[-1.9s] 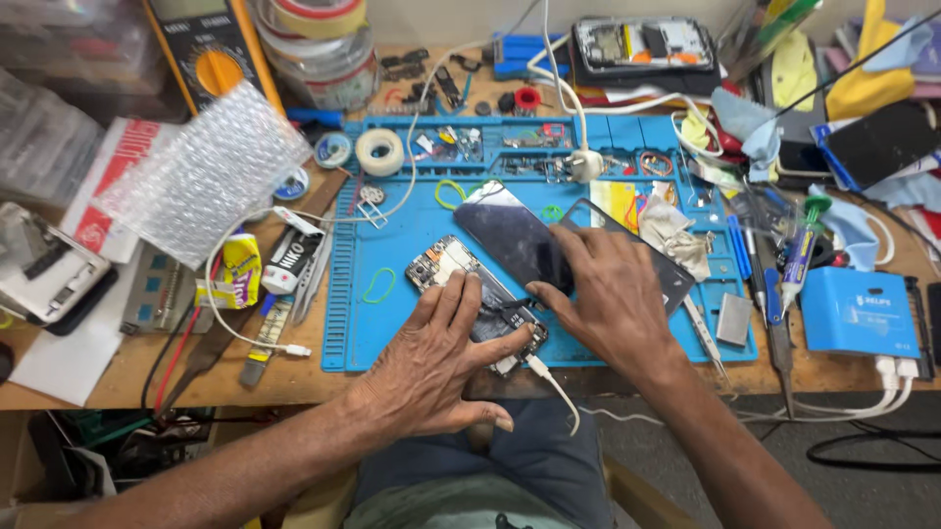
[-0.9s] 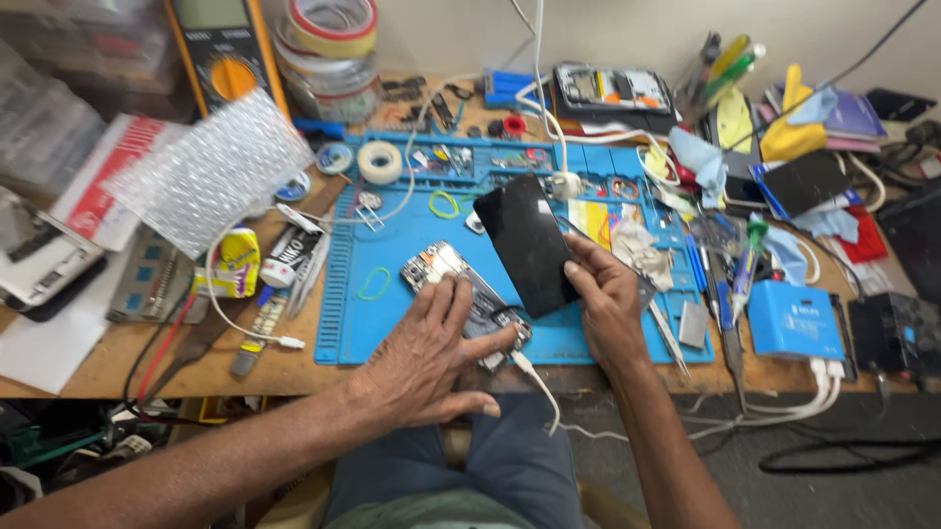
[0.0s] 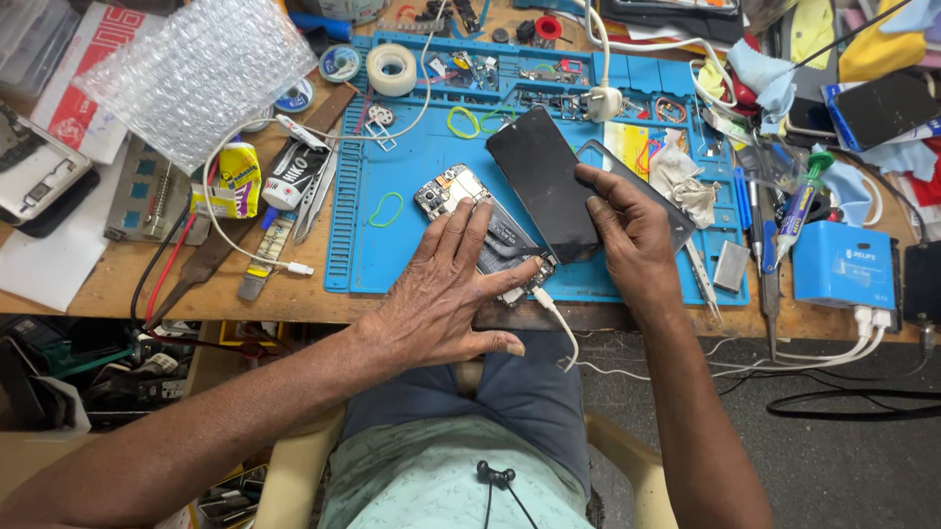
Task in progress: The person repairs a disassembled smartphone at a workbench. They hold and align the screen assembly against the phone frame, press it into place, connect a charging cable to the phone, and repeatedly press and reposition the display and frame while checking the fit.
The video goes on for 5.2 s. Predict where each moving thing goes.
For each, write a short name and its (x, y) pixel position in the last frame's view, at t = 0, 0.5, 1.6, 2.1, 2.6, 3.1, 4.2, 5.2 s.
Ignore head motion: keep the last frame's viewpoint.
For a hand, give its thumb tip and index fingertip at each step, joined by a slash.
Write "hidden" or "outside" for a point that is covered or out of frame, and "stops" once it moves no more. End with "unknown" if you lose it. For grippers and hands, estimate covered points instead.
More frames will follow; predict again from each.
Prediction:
black phone screen assembly: (545, 184) (537, 186) (535, 178) (476, 232) (481, 229) (484, 226) (539, 169) (536, 178)
right hand: (587, 202)/(579, 170) (554, 261)/(570, 162) (570, 242)/(601, 175) (546, 276)/(544, 272) (540, 286)/(538, 287) (542, 288)/(536, 286) (583, 225)/(597, 204) (559, 244)/(611, 193)

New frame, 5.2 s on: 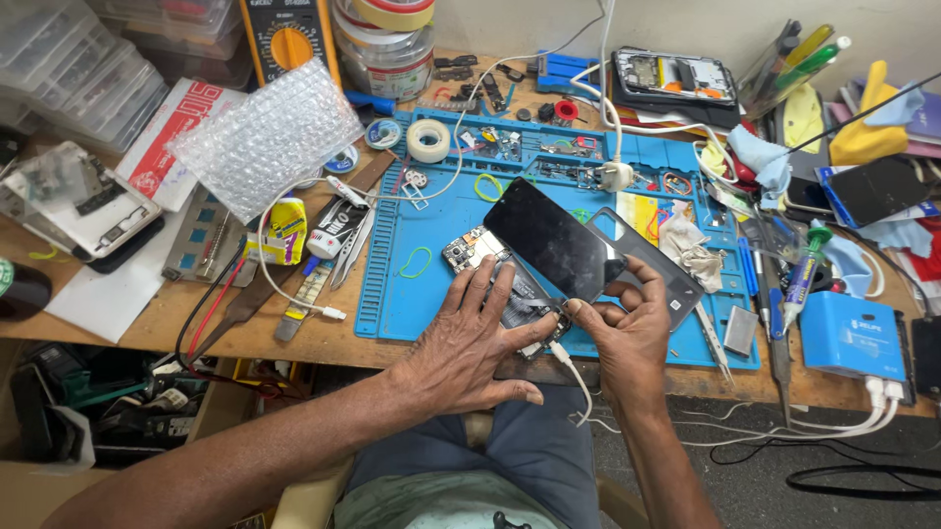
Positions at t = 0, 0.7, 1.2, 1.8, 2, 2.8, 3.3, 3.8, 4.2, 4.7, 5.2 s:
left hand: (541, 402)/(557, 318) (538, 413)/(557, 316) (552, 411)/(555, 315) (517, 412)/(546, 312) (484, 399)/(514, 307) (457, 382)/(488, 298) (482, 396)/(512, 310) (472, 395)/(500, 307) (456, 390)/(484, 305) stops
right hand: (574, 303)/(623, 258) (571, 307)/(627, 251) (570, 307)/(625, 254) (557, 311)/(601, 251) (544, 308)/(587, 248) (542, 304)/(583, 244) (546, 304)/(587, 245) stops

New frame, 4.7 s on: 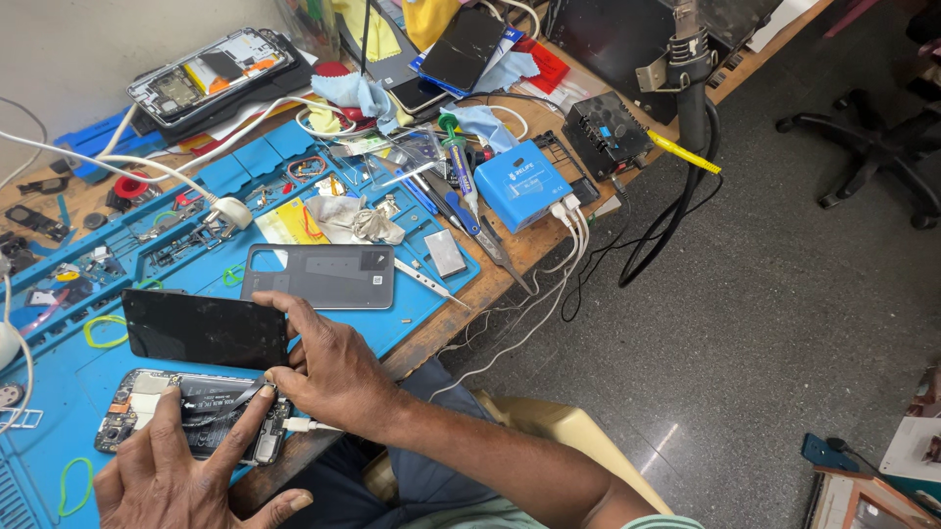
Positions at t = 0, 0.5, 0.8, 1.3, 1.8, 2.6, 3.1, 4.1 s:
black phone screen assembly: (206, 329) (206, 328) (205, 328) (231, 309) (226, 297) (240, 287) stops
left hand: (301, 496)/(260, 400) (300, 493)/(259, 399) (309, 492)/(267, 393) (334, 476)/(276, 372) (339, 471)/(281, 368) (351, 454)/(281, 362) (236, 453)/(162, 386) (254, 443)/(172, 369)
right hand: (272, 373)/(261, 292) (272, 370)/(261, 292) (274, 371)/(264, 293) (291, 354)/(288, 272) (295, 350)/(301, 263) (306, 340)/(312, 260) stops

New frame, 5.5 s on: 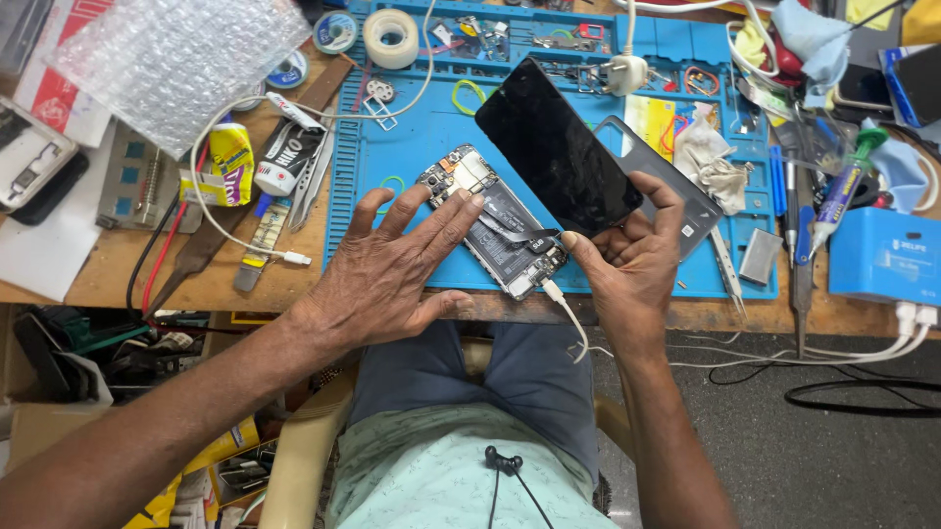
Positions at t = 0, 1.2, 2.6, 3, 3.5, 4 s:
left hand: (467, 301)/(470, 200) (527, 333)/(547, 257) (481, 311)/(484, 249) (497, 316)/(501, 251) (528, 325)/(534, 257) (536, 328)/(535, 254)
right hand: (564, 233)/(633, 178) (563, 231)/(628, 176) (546, 241)/(599, 174) (552, 240)/(602, 173) (551, 234)/(606, 173) (552, 231)/(616, 174)

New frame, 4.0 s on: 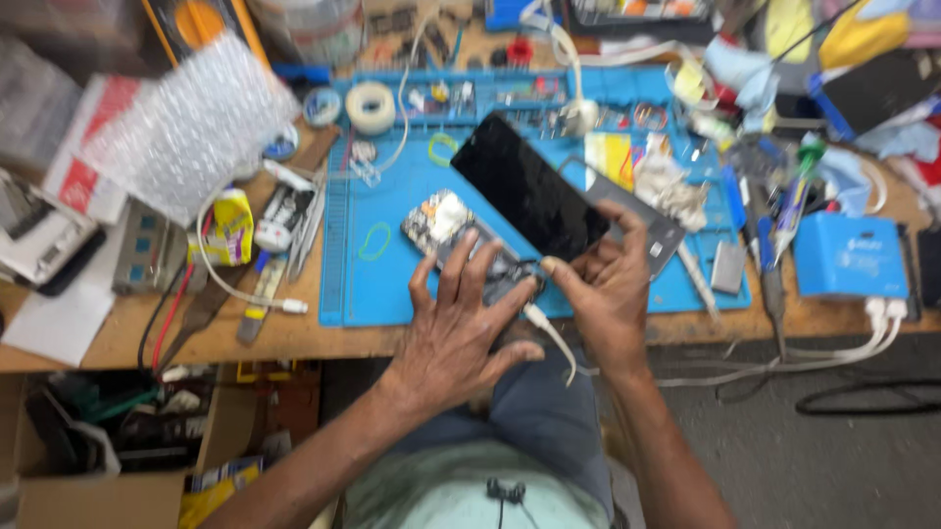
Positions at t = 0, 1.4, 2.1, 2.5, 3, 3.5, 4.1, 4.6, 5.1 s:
left hand: (540, 356)/(531, 285) (536, 349)/(527, 290) (532, 344)/(528, 286) (518, 370)/(530, 283) (477, 382)/(541, 280) (471, 380)/(538, 280) (454, 372)/(519, 282) (437, 344)/(476, 274) (417, 282)/(466, 270)

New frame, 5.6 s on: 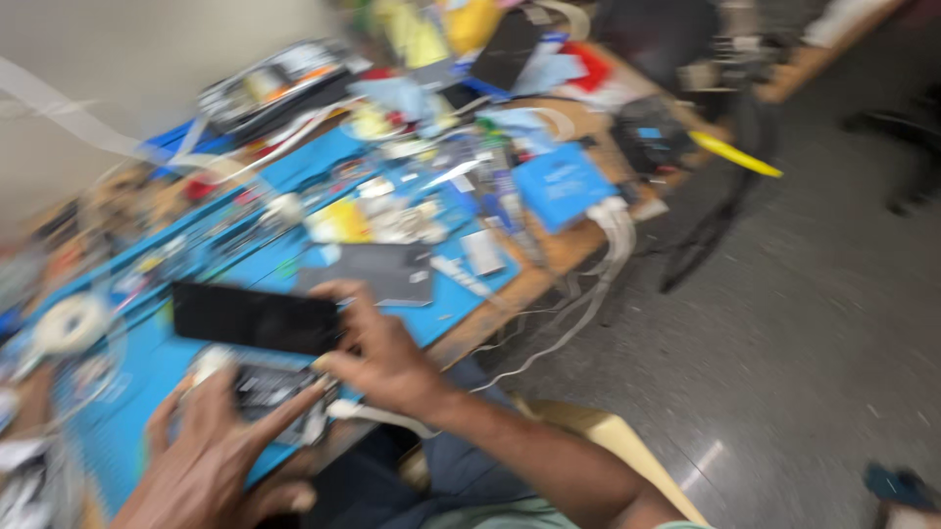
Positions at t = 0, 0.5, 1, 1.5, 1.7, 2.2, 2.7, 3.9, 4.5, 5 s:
black phone screen assembly: (256, 317) (276, 300) (272, 297) (280, 293) (278, 292) (277, 292) (279, 294) (274, 313) stops
right hand: (324, 364)/(322, 289) (327, 352)/(332, 277) (326, 352)/(336, 277) (326, 348)/(338, 270) (326, 349)/(336, 268) (327, 350)/(337, 267) (329, 350)/(336, 270) (353, 325)/(351, 266) (356, 354)/(344, 342) (336, 343)/(307, 294)

